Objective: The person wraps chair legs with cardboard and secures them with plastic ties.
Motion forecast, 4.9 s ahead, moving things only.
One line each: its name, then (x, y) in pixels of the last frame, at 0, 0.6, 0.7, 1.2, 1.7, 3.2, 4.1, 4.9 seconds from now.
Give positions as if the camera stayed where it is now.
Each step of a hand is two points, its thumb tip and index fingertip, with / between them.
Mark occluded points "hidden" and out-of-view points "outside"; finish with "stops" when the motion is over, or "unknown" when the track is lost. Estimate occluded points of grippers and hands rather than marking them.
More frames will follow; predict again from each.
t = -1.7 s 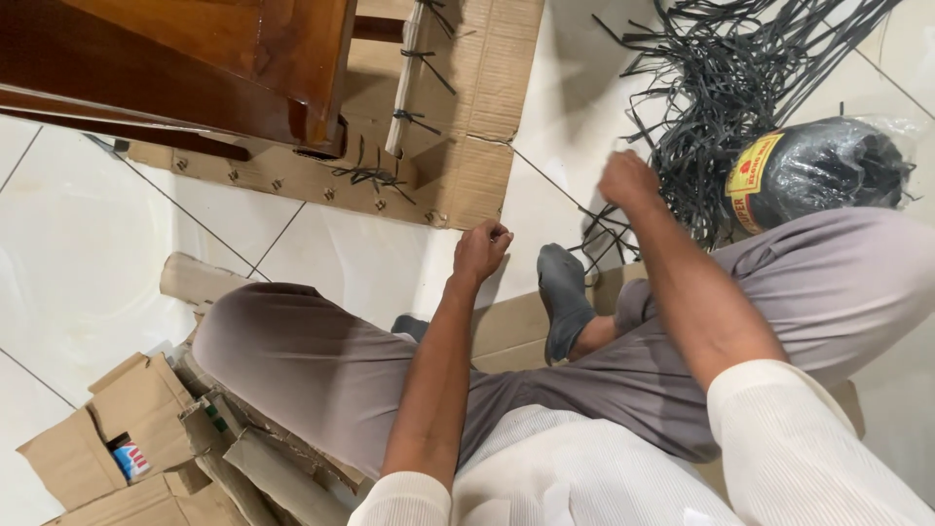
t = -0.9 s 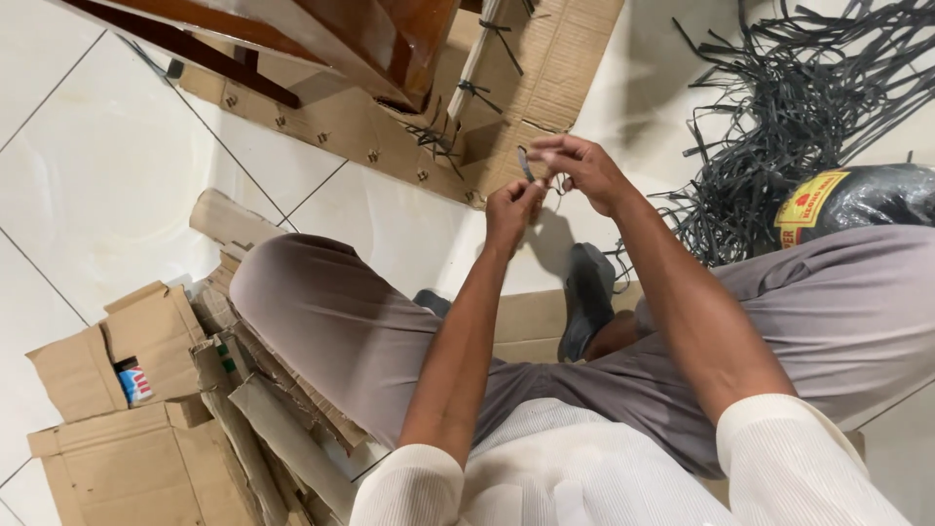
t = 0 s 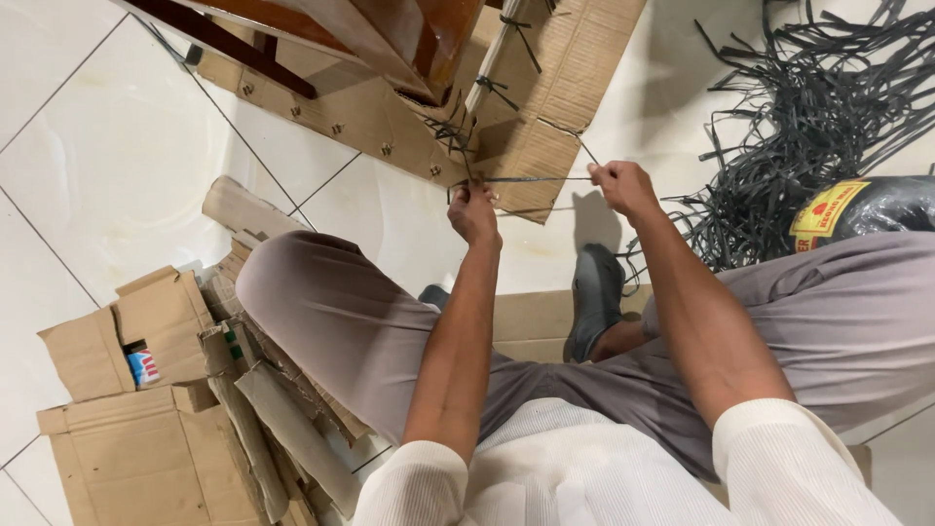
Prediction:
black plastic tie: (533, 178) (526, 191) (529, 192) (561, 125) (493, 144) (463, 164) (464, 151) (467, 146)
left hand: (476, 176)/(486, 186) (526, 188)/(528, 198) (518, 187)/(522, 195) (442, 162)/(446, 160) (452, 159)/(455, 165) (452, 160)/(449, 163) (444, 172)/(434, 131) (451, 160)/(454, 151)
right hand: (589, 168)/(596, 186) (536, 188)/(536, 198) (537, 189)/(541, 201) (572, 135)/(572, 149) (510, 151)/(513, 141) (483, 170)/(484, 167) (496, 169)/(483, 137) (493, 155)/(485, 148)

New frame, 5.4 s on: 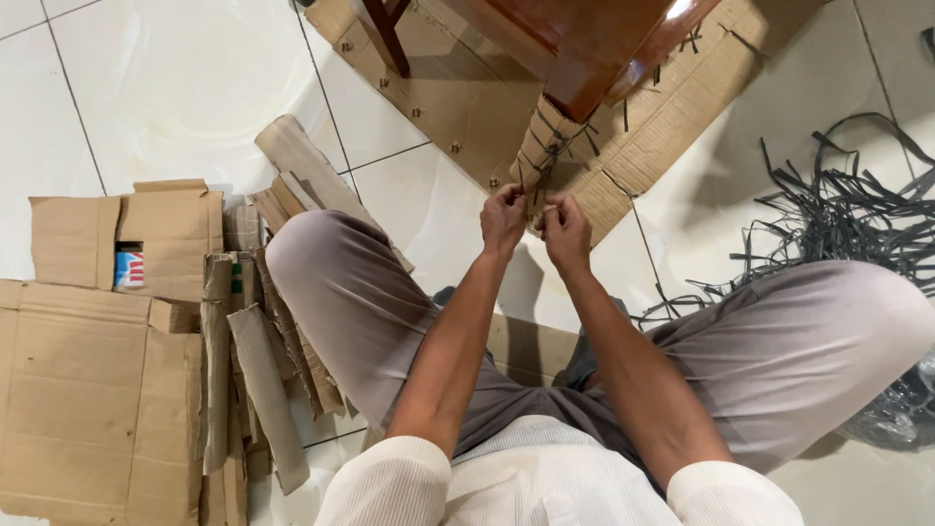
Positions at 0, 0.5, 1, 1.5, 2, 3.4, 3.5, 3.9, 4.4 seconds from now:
left hand: (522, 196)/(525, 190) (529, 200)/(528, 200) (534, 200)/(534, 201) (533, 196)/(536, 198) (538, 203)/(539, 202) (529, 189)/(531, 186) (531, 192)/(531, 185) (525, 195)/(523, 185) (516, 191)/(513, 188)
right hand: (550, 207)/(546, 200) (543, 212)/(539, 214) (537, 218)/(535, 220) (538, 189)/(538, 181) (541, 190)/(545, 183) (542, 190)/(544, 186) (542, 191)/(542, 188) (538, 201)/(536, 189) (551, 191)/(553, 186)

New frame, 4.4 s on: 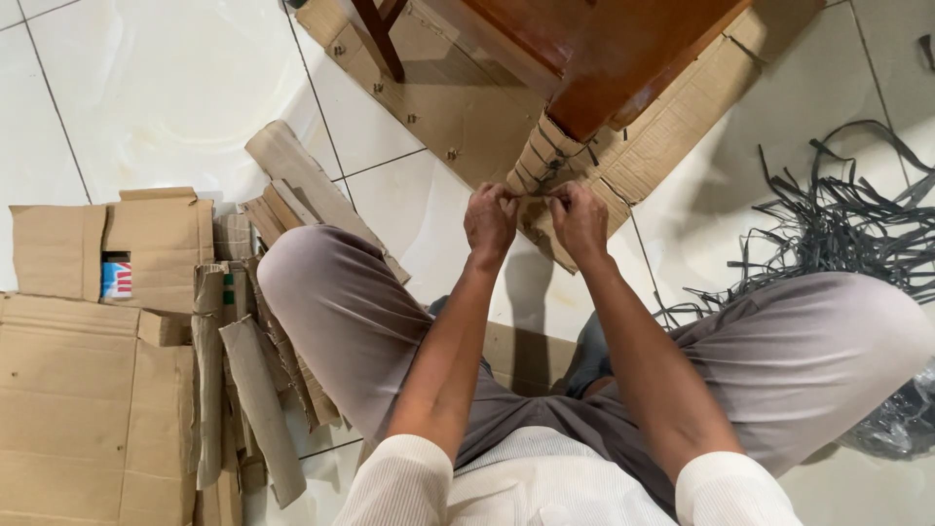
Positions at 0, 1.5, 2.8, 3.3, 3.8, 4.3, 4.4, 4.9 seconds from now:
left hand: (516, 200)/(512, 197) (525, 210)/(532, 203) (526, 192)/(525, 197) (525, 191)/(523, 195) (526, 191)/(525, 190) (526, 196)/(527, 188) (526, 195)/(527, 189) (518, 189)/(519, 183)

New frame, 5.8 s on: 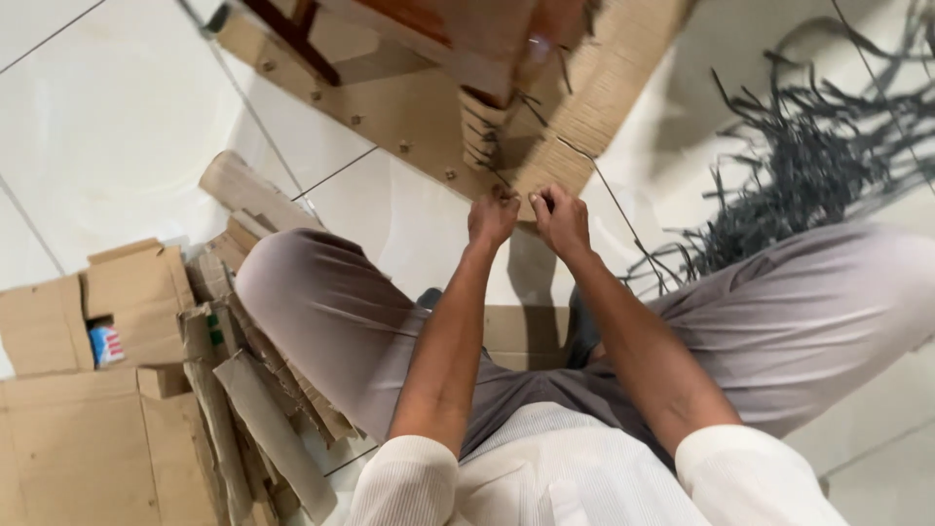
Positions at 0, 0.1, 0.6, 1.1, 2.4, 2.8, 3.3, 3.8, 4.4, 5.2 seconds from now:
black plastic tie: hidden hidden hidden hidden (522, 221) (524, 202) (525, 200) (576, 130) (513, 148) (491, 167)
left hand: (517, 198)/(511, 194) (524, 203)/(519, 199) (538, 219)/(536, 213) (544, 224)/(541, 220) (517, 183)/(526, 192) (522, 192)/(531, 200) (479, 188)/(481, 192) (468, 150)/(460, 142) (470, 158)/(465, 142) (475, 160)/(468, 164)
right hand: (534, 196)/(543, 200) (544, 199)/(551, 203) (640, 225)/(652, 225) (663, 246)/(693, 233) (546, 209)/(541, 207) (534, 211)/(531, 196) (549, 208)/(553, 219) (582, 147)/(579, 155) (529, 152)/(519, 138) (520, 171)/(520, 172)

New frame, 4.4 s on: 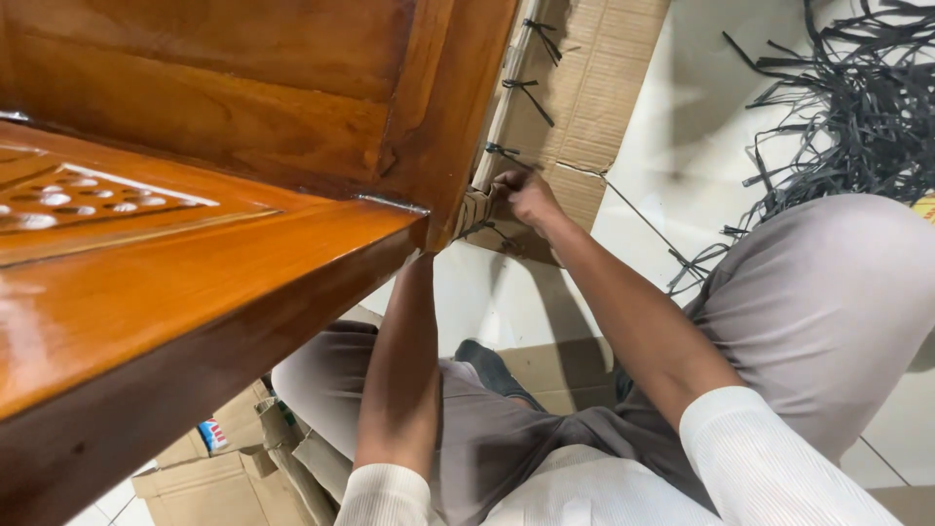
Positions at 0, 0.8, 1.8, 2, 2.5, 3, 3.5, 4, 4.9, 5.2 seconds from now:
black plastic tie: (494, 191) (472, 223) (455, 248) (465, 248) (459, 249) (463, 243) (460, 247) (462, 238) (450, 239) (449, 235)
left hand: (454, 210)/(446, 193) (453, 220)/(449, 224) (458, 261)/(456, 264) (469, 257)/(468, 259) (464, 249)/(465, 253) (467, 250)/(468, 252) (462, 253)/(462, 249) (451, 237)/(461, 237) (453, 254)/(453, 245) (441, 250)/(438, 245)
right hand: (508, 196)/(494, 185) (502, 220)/(503, 221) (478, 263)/(473, 249) (488, 263)/(483, 255) (466, 281)/(462, 273) (460, 247)/(461, 239) (463, 257)/(465, 247) (467, 253)/(464, 245) (462, 250)/(460, 242) (475, 243)/(469, 233)

